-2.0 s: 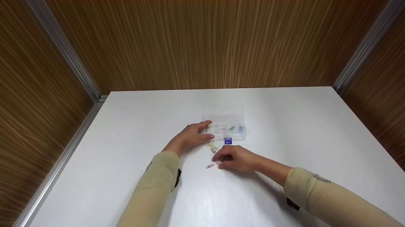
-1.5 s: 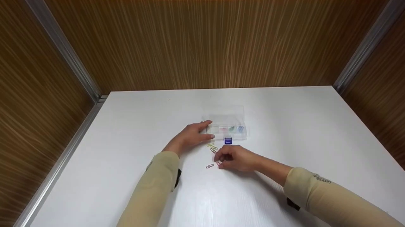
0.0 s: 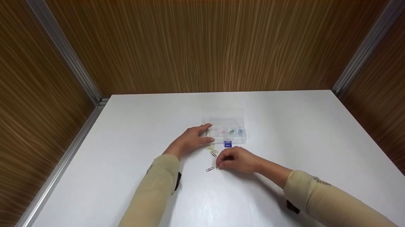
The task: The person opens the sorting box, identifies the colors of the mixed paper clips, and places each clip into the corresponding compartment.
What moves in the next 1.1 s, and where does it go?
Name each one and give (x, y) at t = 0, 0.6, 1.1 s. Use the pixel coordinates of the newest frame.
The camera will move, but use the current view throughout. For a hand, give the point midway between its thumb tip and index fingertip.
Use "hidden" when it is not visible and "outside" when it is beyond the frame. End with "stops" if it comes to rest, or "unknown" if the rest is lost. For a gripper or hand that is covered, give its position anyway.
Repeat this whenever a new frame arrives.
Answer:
pink paper clip: (218, 166) (220, 153) (225, 132)
right hand: (221, 165) (225, 152) (232, 131)

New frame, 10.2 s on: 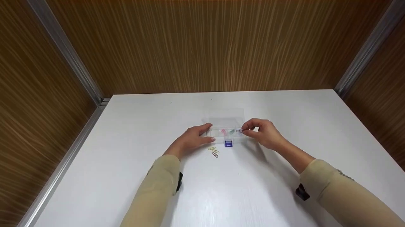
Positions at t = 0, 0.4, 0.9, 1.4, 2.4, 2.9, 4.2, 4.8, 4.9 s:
dark red paper clip: (215, 154) (215, 154) (215, 154) (215, 154) (215, 154) (215, 155) (218, 164) stops
right hand: (246, 130) (246, 131) (248, 129) (237, 136) (222, 156) (221, 157) (222, 162) stops

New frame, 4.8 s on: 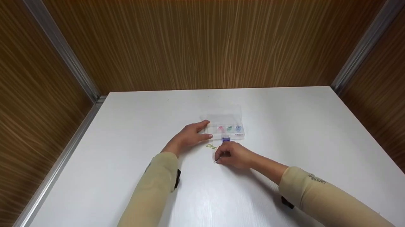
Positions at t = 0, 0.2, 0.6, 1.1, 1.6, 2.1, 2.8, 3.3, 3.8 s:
dark red paper clip: (216, 161) (216, 162) (218, 159) (217, 157) (218, 157) (219, 154) (239, 133) (240, 130) (237, 130)
right hand: (221, 160) (221, 160) (222, 158) (223, 155) (223, 156) (225, 152) (246, 131) (248, 128) (244, 128)

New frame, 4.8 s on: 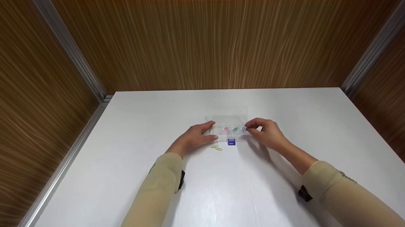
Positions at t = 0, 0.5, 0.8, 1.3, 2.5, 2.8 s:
yellow paper clip: (218, 149) (218, 149) (218, 149) (218, 149) (219, 153) (221, 159)
right hand: (250, 127) (237, 135) (231, 146) (226, 151) (224, 154) (226, 157)

